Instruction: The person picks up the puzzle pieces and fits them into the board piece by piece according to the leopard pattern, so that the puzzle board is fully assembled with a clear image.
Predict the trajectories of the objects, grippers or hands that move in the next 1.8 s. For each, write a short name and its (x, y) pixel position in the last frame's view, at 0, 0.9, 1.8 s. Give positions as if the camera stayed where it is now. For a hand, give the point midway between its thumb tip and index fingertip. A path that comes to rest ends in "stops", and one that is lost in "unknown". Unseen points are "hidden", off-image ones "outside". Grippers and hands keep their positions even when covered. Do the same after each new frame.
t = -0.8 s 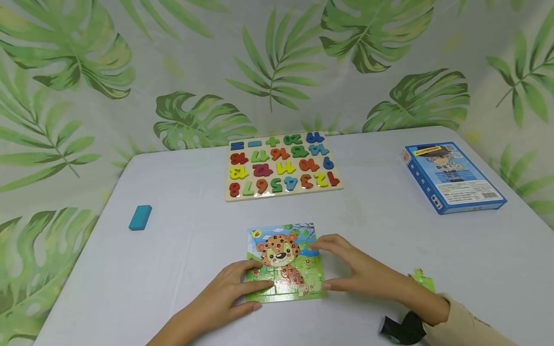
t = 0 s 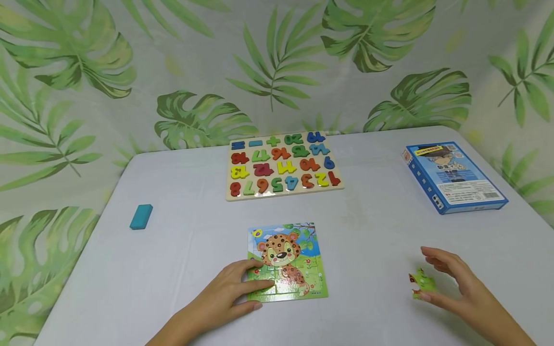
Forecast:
green jigsaw puzzle piece: (423, 285) (424, 287) (346, 275)
right hand: (419, 268) (418, 283) (343, 271)

